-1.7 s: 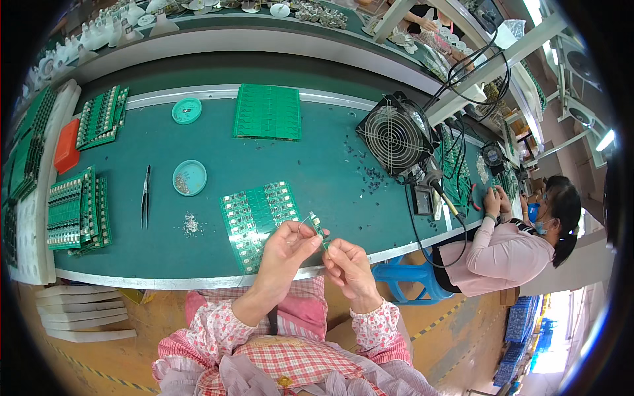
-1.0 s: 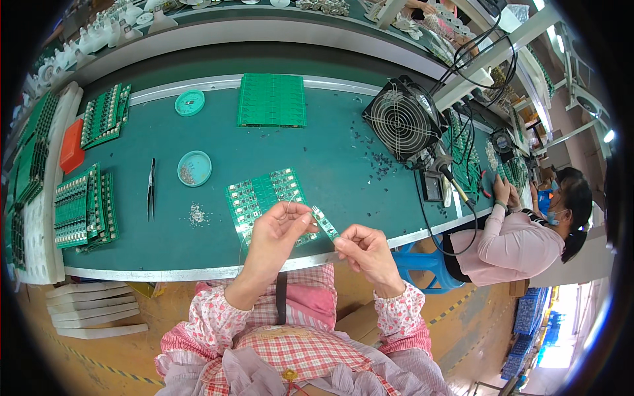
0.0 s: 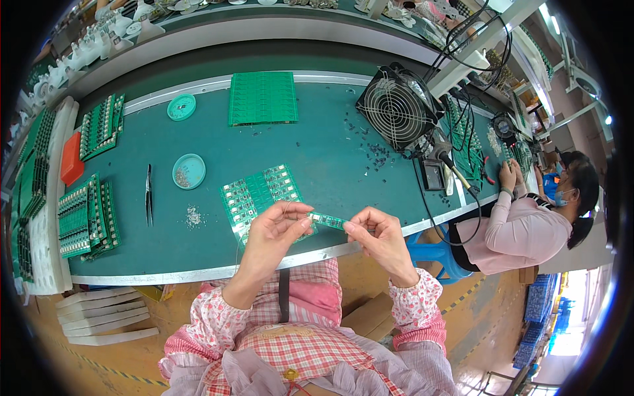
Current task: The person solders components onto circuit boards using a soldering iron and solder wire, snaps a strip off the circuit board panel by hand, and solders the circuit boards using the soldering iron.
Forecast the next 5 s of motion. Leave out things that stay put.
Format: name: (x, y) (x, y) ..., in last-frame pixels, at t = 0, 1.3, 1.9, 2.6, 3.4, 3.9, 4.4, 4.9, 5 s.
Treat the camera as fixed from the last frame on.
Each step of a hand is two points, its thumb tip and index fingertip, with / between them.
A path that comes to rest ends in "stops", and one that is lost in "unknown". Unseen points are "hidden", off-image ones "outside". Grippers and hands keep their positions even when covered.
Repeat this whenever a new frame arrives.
narrow green circuit board strip: (328, 221) (328, 225) (334, 208) (335, 189) (323, 185) (308, 191) (275, 213) stops
thin solder wire: (238, 247) (237, 248) (237, 246) (238, 246) hidden hidden (215, 236) stops
left hand: (307, 222)/(307, 210) (308, 231)/(302, 213) (302, 224)/(299, 214) (287, 225)/(296, 234) (261, 249)/(261, 250) (259, 249)/(261, 251) (277, 222)/(266, 204) (272, 219)/(263, 206) (272, 219)/(263, 206)
right hand: (344, 227)/(346, 231) (353, 238)/(350, 232) (346, 228)/(350, 220) (351, 206)/(345, 209) (334, 196)/(326, 198) (323, 194)/(315, 196) (298, 203)/(293, 207) (294, 204)/(290, 207) (293, 203)/(288, 206)

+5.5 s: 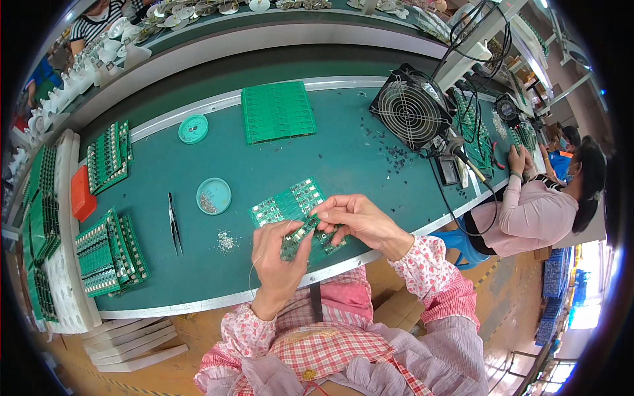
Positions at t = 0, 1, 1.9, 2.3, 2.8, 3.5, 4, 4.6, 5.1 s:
narrow green circuit board strip: (304, 230) (303, 228) (294, 225) (309, 144) (337, 101) (309, 127) (308, 114) (316, 61) hidden
thin solder wire: (252, 265) (251, 267) (235, 269) (227, 269) hidden hidden hidden hidden hidden
left hand: (305, 234)/(297, 225) (303, 235)/(296, 225) (279, 236)/(271, 226) (263, 232)/(263, 229) (267, 233)/(266, 231) (278, 237)/(274, 234) (280, 239)/(277, 237) (293, 247)/(288, 243) (299, 247)/(291, 241)
right hand: (321, 214)/(313, 216) (324, 214)/(320, 215) (316, 221)/(313, 215) (327, 160)/(317, 158) (356, 113)/(348, 114) (338, 142)/(341, 136) (336, 129)/(337, 121) (330, 51)/(331, 53) outside

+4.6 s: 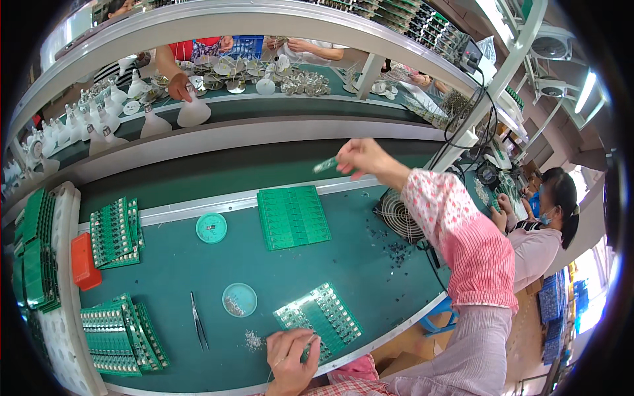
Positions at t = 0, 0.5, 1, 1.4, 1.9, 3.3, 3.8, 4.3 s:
thin solder wire: hidden hidden (260, 367) (266, 378) hidden hidden hidden hidden
left hand: (317, 341)/(313, 338) (322, 341)/(316, 337) (302, 343)/(307, 354) (297, 361)/(305, 369) outside (335, 378)/(338, 360) (359, 372)/(361, 367) (404, 340)/(396, 350)
right hand: (340, 155)/(341, 156) (386, 88)/(383, 87) (394, 181)/(395, 197) (385, 316)/(387, 298) (428, 299)/(406, 296) (398, 335)/(379, 321) (393, 351)/(387, 335) (410, 353)/(415, 340)

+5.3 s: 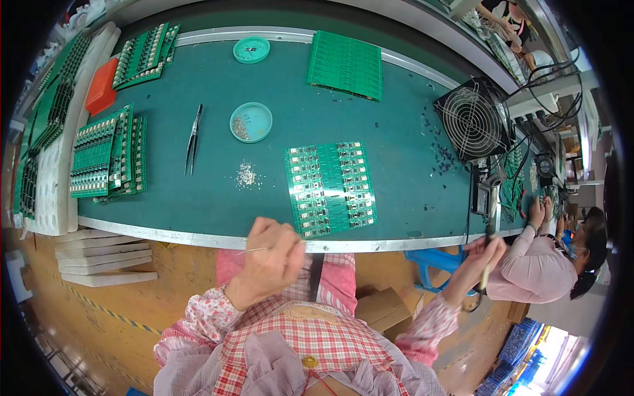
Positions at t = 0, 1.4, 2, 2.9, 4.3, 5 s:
soldering iron: (489, 238) (360, 200) (362, 188) (369, 194) (377, 197) (369, 184)
metal tweezers: (193, 139) (195, 174) (194, 181) (259, 177) (277, 189) (277, 191)
thin solder wire: (258, 249) (181, 181) (179, 191) (236, 190) (249, 200) (248, 201)
left hand: (304, 242)/(298, 246) (214, 180)/(214, 170) (210, 186)/(211, 178) (276, 187)/(277, 178) (284, 192)/(289, 184) (284, 193)/(289, 184)
right hand: (494, 241)/(490, 230) (346, 214)/(357, 193) (356, 205)/(363, 184) (351, 207)/(359, 181) (358, 211)/(370, 200) (352, 210)/(366, 197)

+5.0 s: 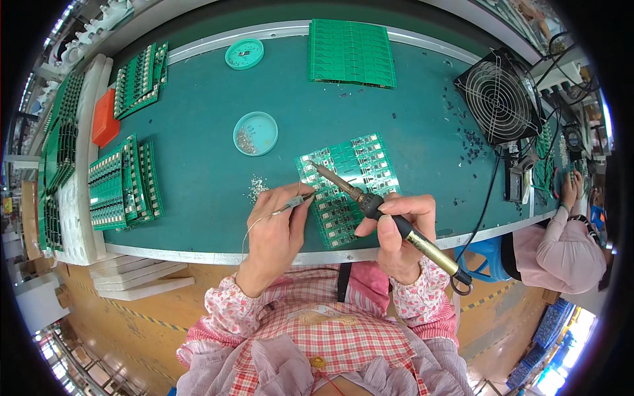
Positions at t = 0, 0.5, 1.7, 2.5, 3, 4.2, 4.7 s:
soldering iron: (382, 212) (381, 223) (362, 242) (375, 225) (364, 240) (393, 202) (393, 204)
metal tweezers: (293, 203) (294, 203) hidden (296, 201) (295, 200) (260, 206) (264, 207)
thin solder wire: (266, 216) (266, 217) hidden (267, 213) (266, 213) (236, 222) (240, 220)
right hand: (373, 222)/(388, 205) (370, 215)/(379, 212) (341, 232)/(359, 225) (359, 219)/(372, 215) (344, 228)/(358, 222) (356, 220)/(383, 187) (361, 218)/(383, 189)

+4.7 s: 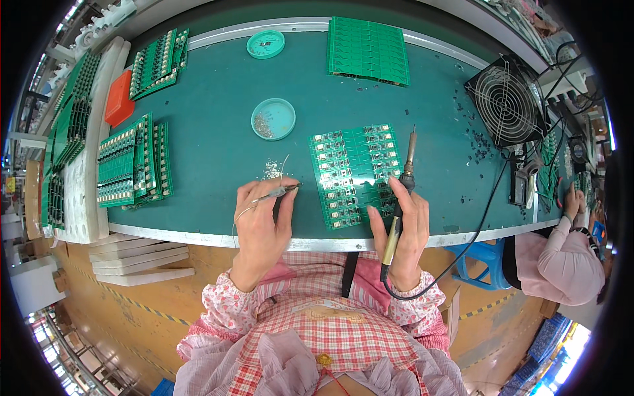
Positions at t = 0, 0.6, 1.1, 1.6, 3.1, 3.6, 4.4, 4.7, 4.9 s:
soldering iron: (403, 196) (402, 216) (399, 217) (396, 214) (379, 224) (374, 228) (403, 219) stops
metal tweezers: (276, 192) (300, 185) (301, 188) (303, 188) hidden (306, 188) (269, 185) (261, 183) (267, 182)
thin solder wire: (252, 203) (272, 196) (271, 199) (273, 200) hidden (274, 199) (239, 200) (235, 203) (239, 200)
left hand: (289, 193)/(291, 187) (311, 188)/(315, 180) stops
right hand: (371, 209)/(394, 180) (381, 214)/(403, 201) (379, 220)/(402, 207) (380, 223)/(399, 204) (361, 221)/(375, 212) (352, 226)/(368, 213) (393, 218)/(403, 208) (405, 219)/(412, 208) (401, 219)/(409, 208)

